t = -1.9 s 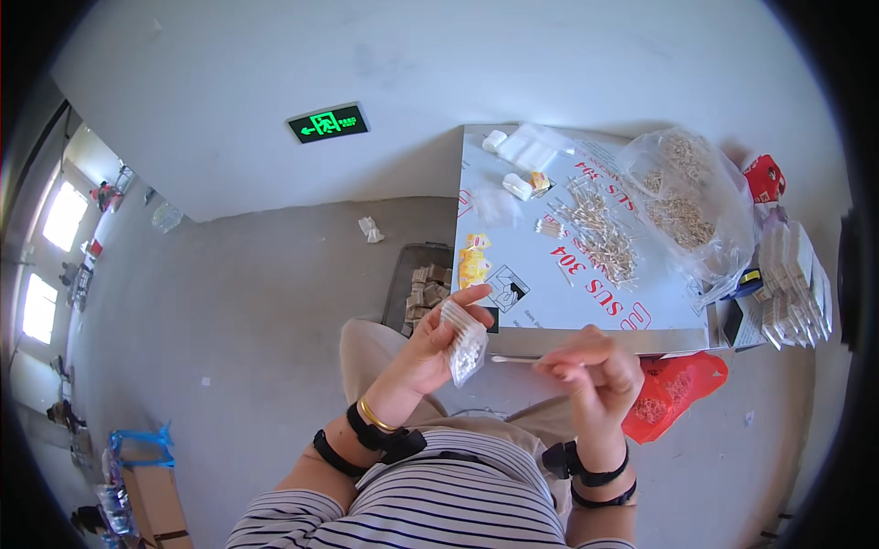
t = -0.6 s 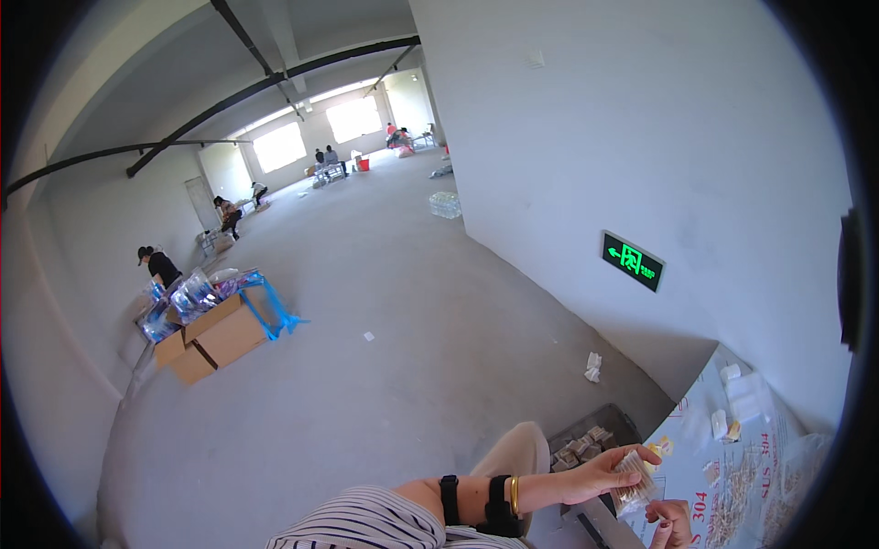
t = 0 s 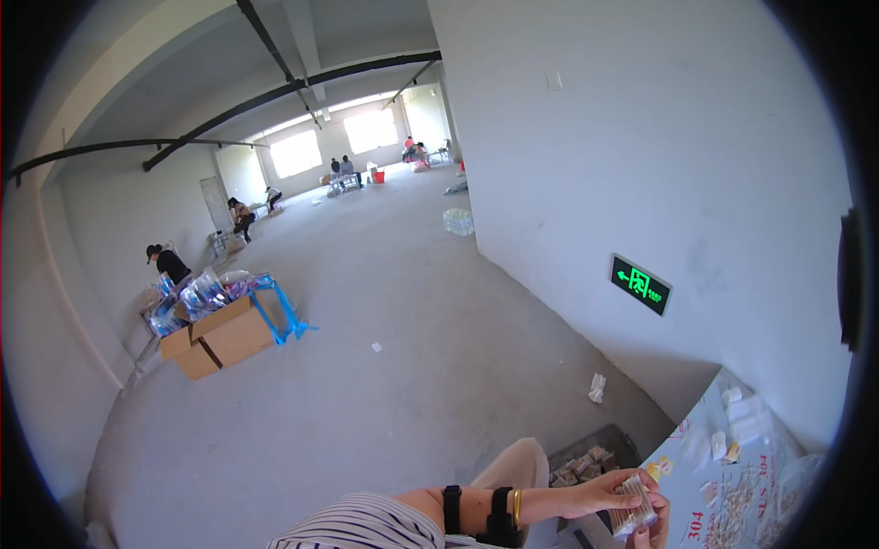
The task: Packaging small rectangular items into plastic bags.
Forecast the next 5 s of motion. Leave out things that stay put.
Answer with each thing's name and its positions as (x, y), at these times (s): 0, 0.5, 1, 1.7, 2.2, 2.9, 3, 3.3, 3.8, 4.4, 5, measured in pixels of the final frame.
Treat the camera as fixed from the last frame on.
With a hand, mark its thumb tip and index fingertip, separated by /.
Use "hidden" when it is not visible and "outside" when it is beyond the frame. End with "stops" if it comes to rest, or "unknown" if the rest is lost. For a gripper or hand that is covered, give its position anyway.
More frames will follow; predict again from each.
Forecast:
small clear packet of cotton swabs with yellow label: (632, 506) (626, 487) (624, 481) (615, 514) (619, 544) (631, 547) (630, 548) outside outside outside (633, 548)
left hand: (639, 501)/(652, 491) (630, 482)/(638, 469) (617, 489)/(618, 473) (615, 521)/(609, 507) (622, 538)/(619, 528) (632, 540)/(635, 539) (635, 538)/(637, 538) (629, 544)/(628, 541) (618, 548)/(615, 545) (629, 545)/(626, 542) (636, 542)/(635, 543)
right hand: (645, 525)/(648, 494) (638, 505)/(632, 487) (643, 490)/(636, 488) (628, 516)/(632, 509) (639, 538)/(636, 535) outside outside outside outside outside outside

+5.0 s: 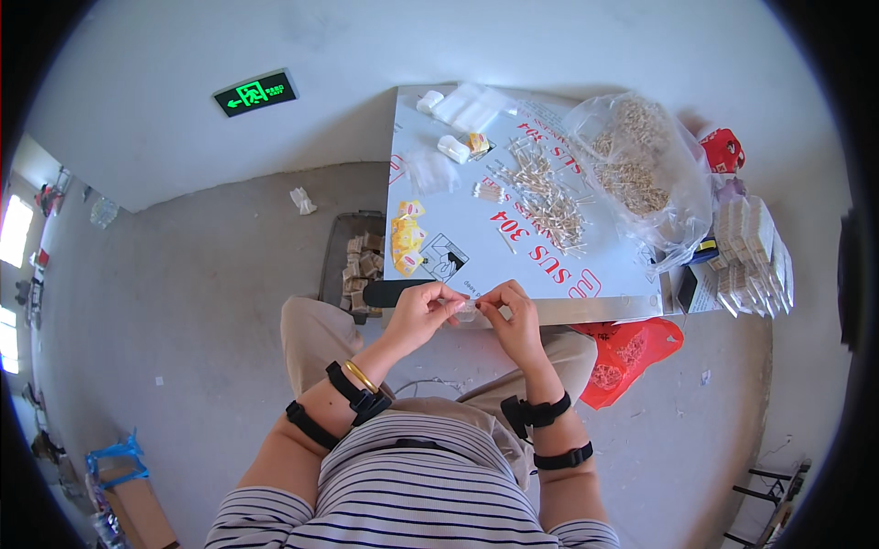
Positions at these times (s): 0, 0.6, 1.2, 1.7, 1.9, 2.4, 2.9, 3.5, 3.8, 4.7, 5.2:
small clear packet of cotton swabs with yellow label: (466, 312) (464, 310) (484, 292) (478, 337) (476, 346) (465, 350) (383, 309) hidden hidden hidden hidden
left hand: (460, 305)/(462, 305) (456, 296)/(446, 298) (471, 335)/(458, 277) (461, 345)/(484, 323) (453, 352)/(480, 334) (441, 353)/(466, 334) (381, 306)/(371, 289) (337, 277)/(307, 278) (381, 273)/(352, 254) (449, 320)/(448, 286) (479, 263)/(479, 241)
right hand: (483, 308)/(483, 304) (485, 295)/(488, 298) (488, 325)/(507, 261) (482, 327)/(484, 304) (478, 330)/(481, 307) (469, 334)/(467, 313) (440, 353)/(440, 342) (452, 325)/(451, 318) (456, 301)/(454, 296) (483, 305)/(480, 305) (546, 219)/(548, 216)

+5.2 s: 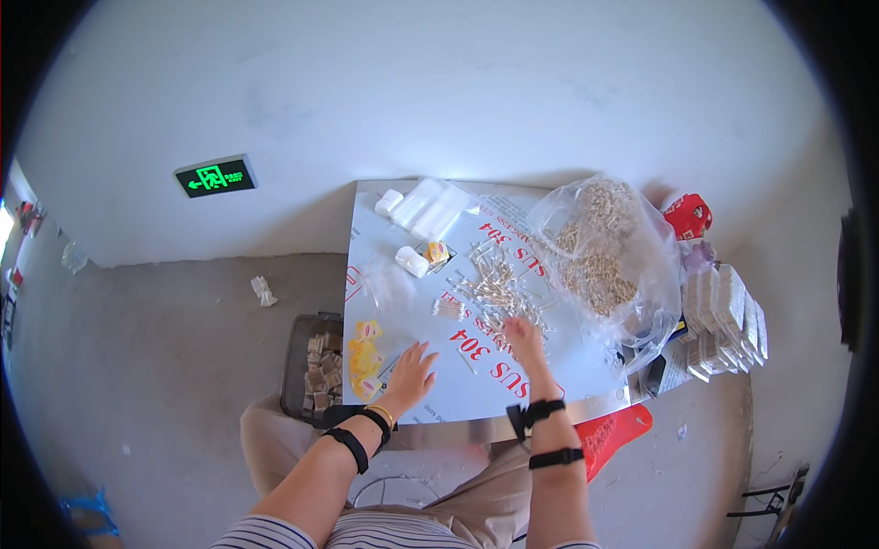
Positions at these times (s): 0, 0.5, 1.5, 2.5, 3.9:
large clear plastic bag: (438, 210) (443, 209) (411, 505) (358, 539) (314, 543)
stool with blue seat: hidden hidden (389, 546) outside outside
left hand: (443, 379)/(444, 357) (435, 395)/(440, 370) (401, 418)/(436, 429) (356, 544)/(359, 531) outside
right hand: (512, 330)/(514, 325) (495, 225)/(492, 223) (506, 449)/(481, 433) outside outside

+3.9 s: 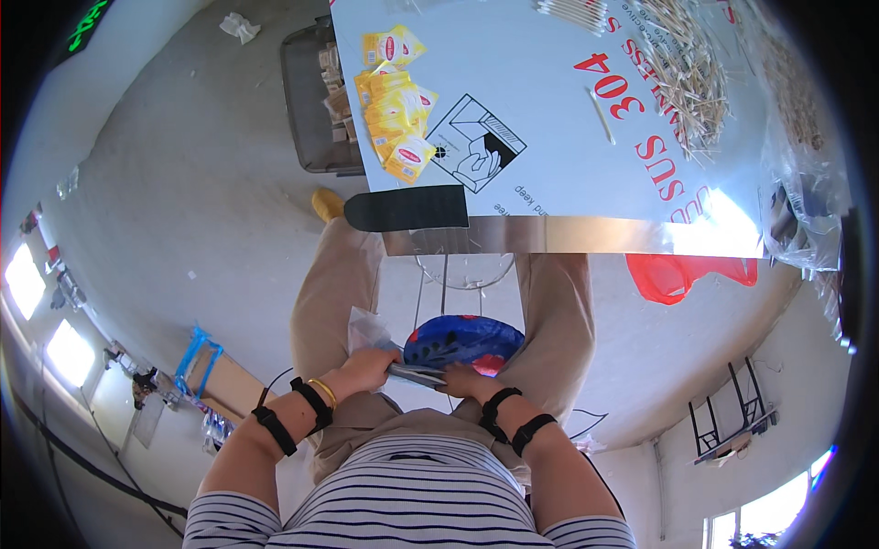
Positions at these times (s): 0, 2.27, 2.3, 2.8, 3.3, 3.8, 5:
large clear plastic bag: (374, 336) (330, 382) (332, 388) (350, 477) (386, 548) (416, 523) (388, 516)
left hand: (384, 371)/(395, 364) (416, 350)/(409, 335) (414, 354)/(406, 338) (433, 398)/(421, 379) (380, 510)/(385, 488) (467, 440)/(445, 417) (430, 395)/(422, 370)
right hand: (435, 394)/(439, 382) outside outside outside (443, 449)/(430, 426) (471, 386)/(458, 363) (443, 390)/(458, 382)

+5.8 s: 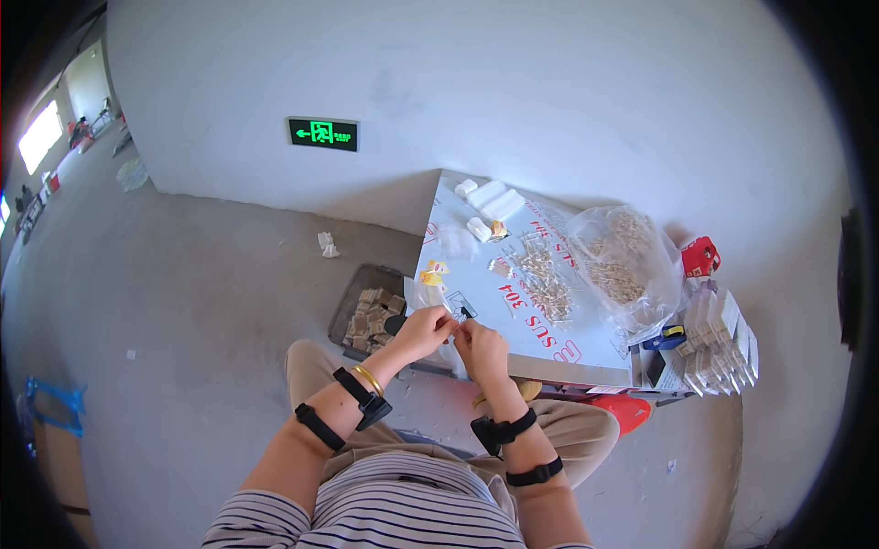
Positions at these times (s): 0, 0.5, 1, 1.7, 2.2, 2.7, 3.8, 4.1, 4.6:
large clear plastic bag: (434, 324) (443, 345) (462, 383) (464, 345) (477, 314) (484, 356) (478, 321) (475, 316) (470, 347)
left hand: (453, 324)/(447, 329) (456, 338)/(449, 344) (459, 338)/(453, 348) (451, 341)/(442, 347) (451, 319)/(448, 308) (484, 334)/(484, 332) (439, 312)/(443, 310) (441, 280)/(439, 269) (421, 278)/(417, 294)
right hand: (459, 332)/(463, 336) (476, 340)/(475, 340) (460, 347)/(455, 356) (492, 341)/(494, 343) (484, 342)/(492, 332) (477, 378)/(474, 372) (451, 361)/(475, 300) (459, 381)/(467, 318) (467, 397)/(481, 323)

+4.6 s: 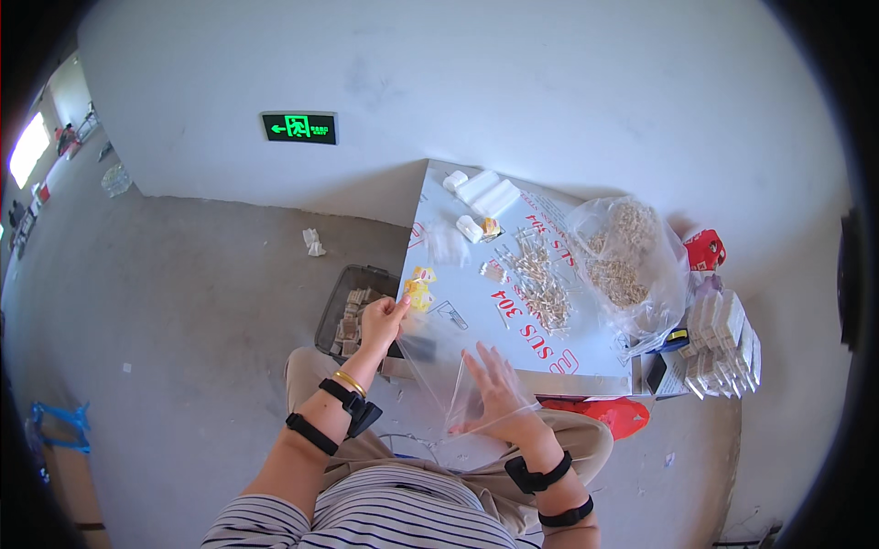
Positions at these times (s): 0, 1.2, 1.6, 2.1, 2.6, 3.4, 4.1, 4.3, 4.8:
large clear plastic bag: (460, 373) (500, 360) (484, 334) (469, 327) (464, 328) (475, 338) (473, 332) (482, 316) (482, 310)
left hand: (406, 295)/(403, 311) (448, 359)/(462, 365) (443, 348)/(431, 340) (466, 351)/(454, 344) (434, 322)/(427, 311) (474, 377)/(476, 375) (461, 333)/(475, 314) (453, 323)/(468, 305) (451, 294)/(456, 280)
right hand: (456, 429)/(471, 352) (565, 345)/(531, 342) (531, 318)/(516, 318) (485, 341)/(475, 340) (471, 363)/(469, 344) (462, 347)/(469, 324) (479, 346)/(471, 339) (500, 338)/(493, 323) (503, 320)/(501, 317)

